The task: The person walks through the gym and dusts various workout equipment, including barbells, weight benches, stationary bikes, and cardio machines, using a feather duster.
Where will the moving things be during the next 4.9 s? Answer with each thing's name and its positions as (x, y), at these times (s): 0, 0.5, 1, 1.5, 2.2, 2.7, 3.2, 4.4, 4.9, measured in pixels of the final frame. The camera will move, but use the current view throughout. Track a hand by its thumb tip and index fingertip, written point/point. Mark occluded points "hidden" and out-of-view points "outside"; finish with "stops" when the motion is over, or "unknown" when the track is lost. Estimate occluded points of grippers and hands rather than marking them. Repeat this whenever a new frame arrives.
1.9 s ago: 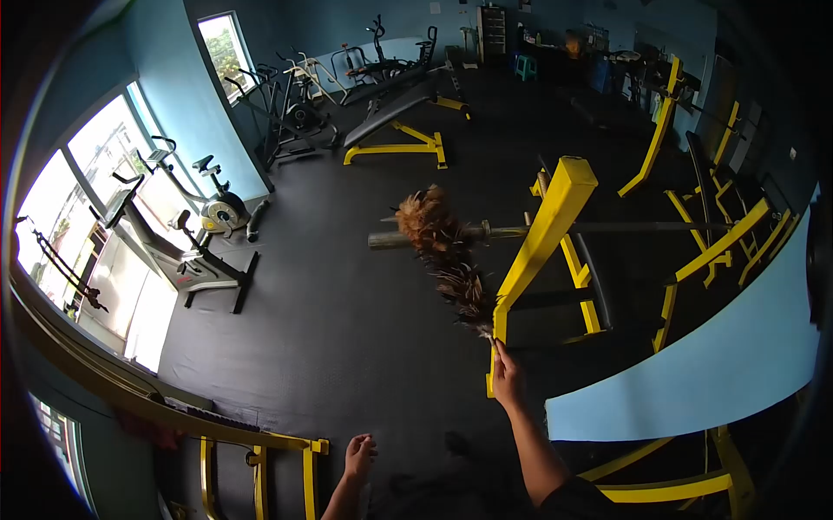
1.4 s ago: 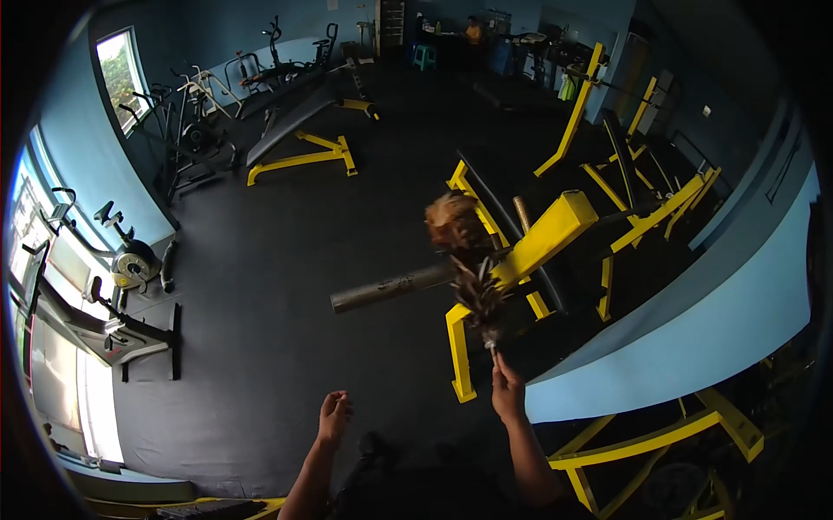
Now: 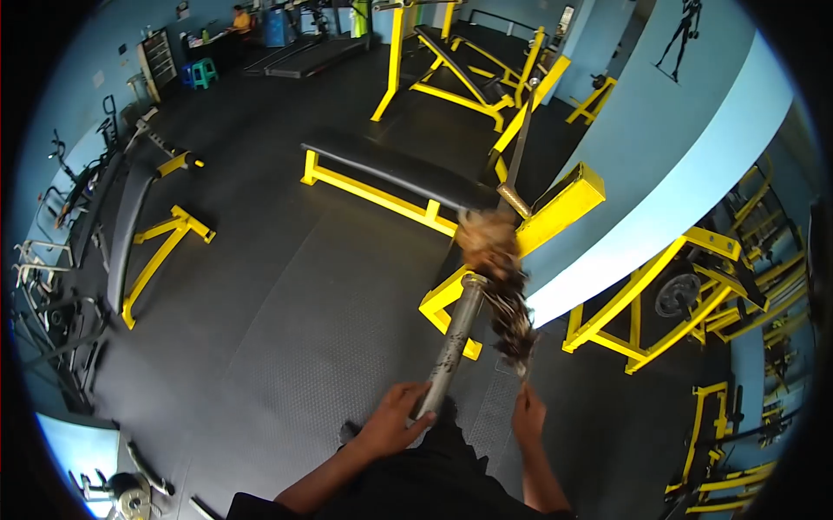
brown feather duster: (502, 286) (385, 340) (454, 239) (499, 177) (516, 125) (525, 96) (531, 75) (505, 239) (404, 173)
left hand: (430, 414)/(422, 382) (393, 379)/(393, 351) (317, 287)/(318, 270) (353, 203)/(363, 191) (389, 150)/(396, 143) (422, 124)/(422, 123) (425, 116)/(425, 110) (402, 163)/(407, 163) (386, 167)/(388, 164)
right hand: (522, 392)/(521, 385) (426, 437)/(428, 436) (405, 327)/(405, 325) (430, 215)/(435, 214) (482, 157)/(480, 158) (501, 119)/(500, 120) (522, 92)/(523, 94) (473, 240)/(478, 246) (417, 212)/(418, 215)

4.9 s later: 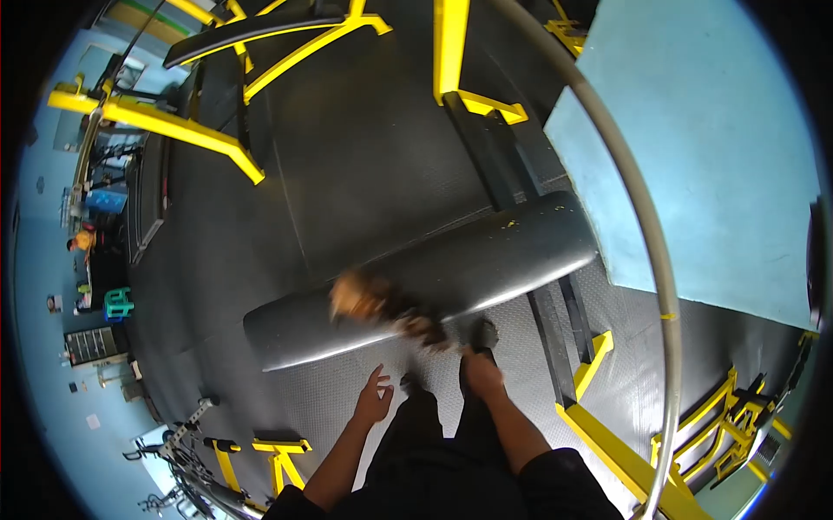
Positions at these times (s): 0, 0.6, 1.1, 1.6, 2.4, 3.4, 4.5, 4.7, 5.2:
brown feather duster: (396, 309) (340, 313) (255, 338) (271, 296) (155, 194) (145, 72) (165, 13) outside outside
left hand: (393, 389)/(382, 368) (329, 448)/(319, 436) (286, 459)/(278, 452) (228, 414)/(230, 410) (162, 312)/(160, 308) (94, 153)/(102, 144) (145, 28)/(137, 27) (151, 25)/(143, 30) (149, 25)/(144, 28)
right hand: (476, 366)/(476, 356) (361, 388)/(365, 376) (304, 386)/(298, 373) (292, 343)/(296, 339) (173, 267)/(181, 270) (160, 104)/(164, 105) (196, 3)/(197, 4) outside outside

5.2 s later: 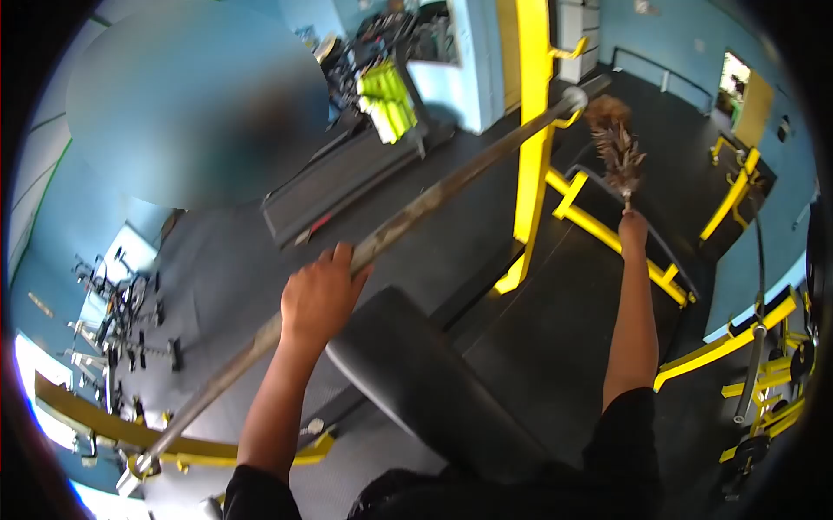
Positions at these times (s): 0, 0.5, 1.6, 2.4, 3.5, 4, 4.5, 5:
brown feather duster: (617, 148) (422, 355) (508, 479) outside outside outside (769, 413) (756, 331)
left hand: (365, 272)/(340, 265) (366, 269)/(343, 253) (416, 439)/(433, 421) (431, 480)/(449, 464) outside (670, 496)/(668, 483) (694, 467)/(684, 458) (734, 385)/(724, 375)
right hand: (626, 211)/(619, 214) (434, 434)/(437, 439) (446, 497)/(441, 497) outside outside outside (747, 464)/(740, 471) (783, 367)/(785, 370)

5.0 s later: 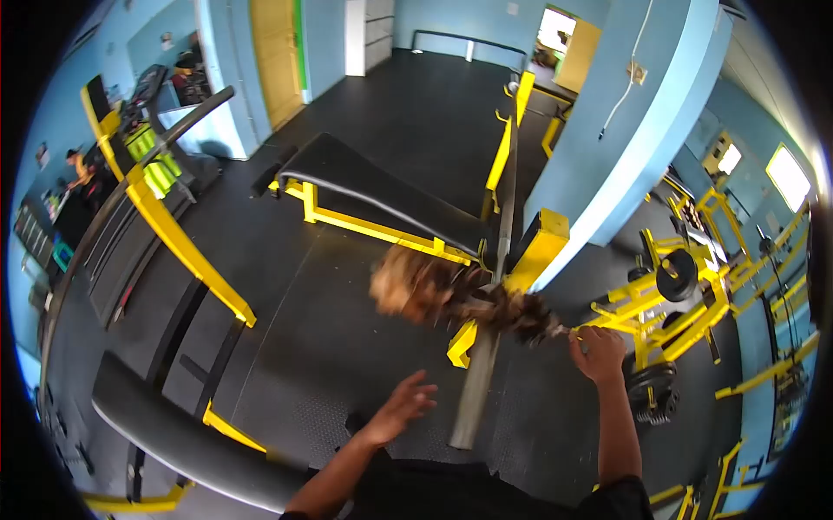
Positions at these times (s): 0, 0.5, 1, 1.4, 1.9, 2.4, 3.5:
brown feather duster: (475, 302) (497, 179) (506, 142) (502, 114) (503, 94) (512, 74) (329, 124)
left hand: (421, 398)/(420, 378) (453, 370)/(462, 363) (366, 223)/(369, 226) (365, 167)/(367, 166) (370, 140)/(369, 140) (373, 134)/(369, 135) (311, 174)/(294, 174)
right hand: (574, 338)/(582, 340) (452, 262)/(456, 250) (468, 183)/(481, 179) (475, 151)/(487, 149) (495, 128)/(502, 121) (506, 93)/(506, 95) (343, 132)/(345, 134)

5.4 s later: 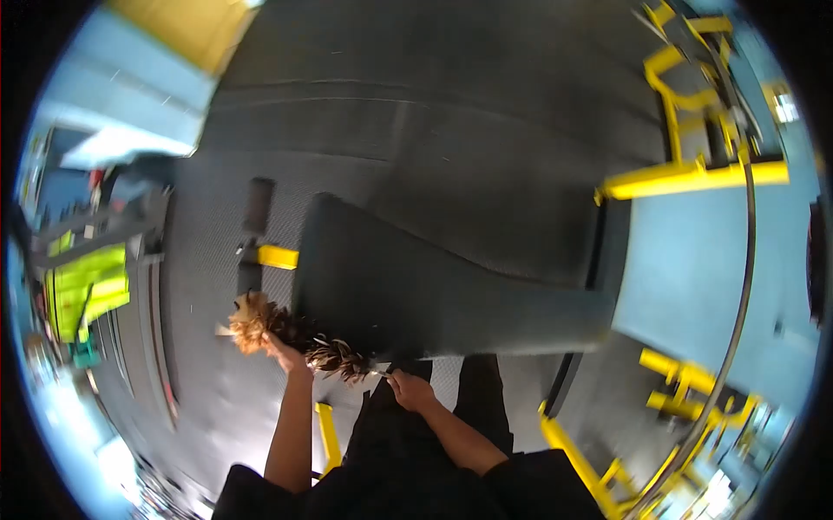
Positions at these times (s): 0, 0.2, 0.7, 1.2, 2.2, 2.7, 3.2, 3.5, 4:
brown feather duster: (306, 342) (417, 288) (484, 295) (607, 344) (608, 348) (570, 371) (586, 367) (604, 335) (375, 282)
left hand: (267, 348)/(274, 333) (351, 321)/(318, 304) (491, 357)/(486, 303) (488, 355)/(479, 299) (491, 354)/(483, 298) (492, 357)/(488, 300) (479, 340)/(478, 302) (396, 344)/(389, 325) (361, 450)/(351, 443)
right hand: (395, 377)/(401, 377) (445, 370)/(445, 372) (506, 370)/(503, 372) (565, 369)/(557, 372) (563, 375)/(576, 369) (535, 398)/(542, 393) (534, 415)/(550, 406) (560, 388)/(570, 376) (477, 351)/(473, 330)

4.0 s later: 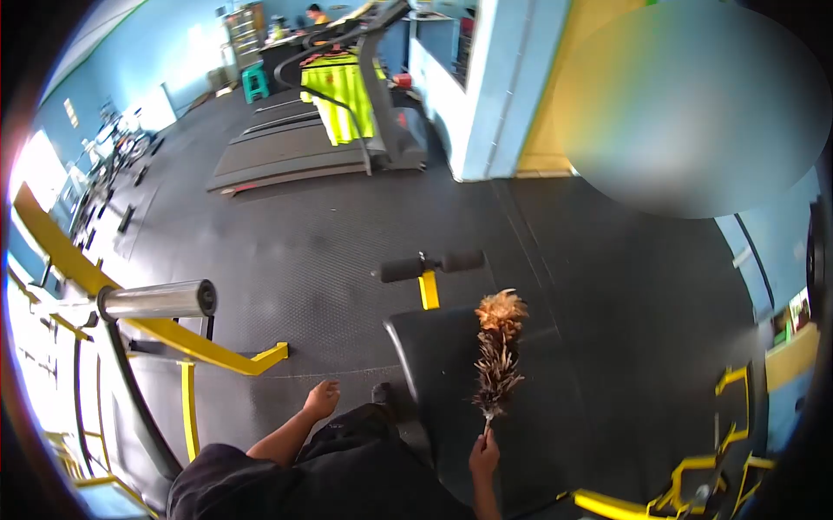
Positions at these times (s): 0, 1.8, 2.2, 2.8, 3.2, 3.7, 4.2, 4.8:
brown feather duster: (497, 357) hidden hidden (169, 200) (152, 212) (134, 218) (82, 266) (81, 275)

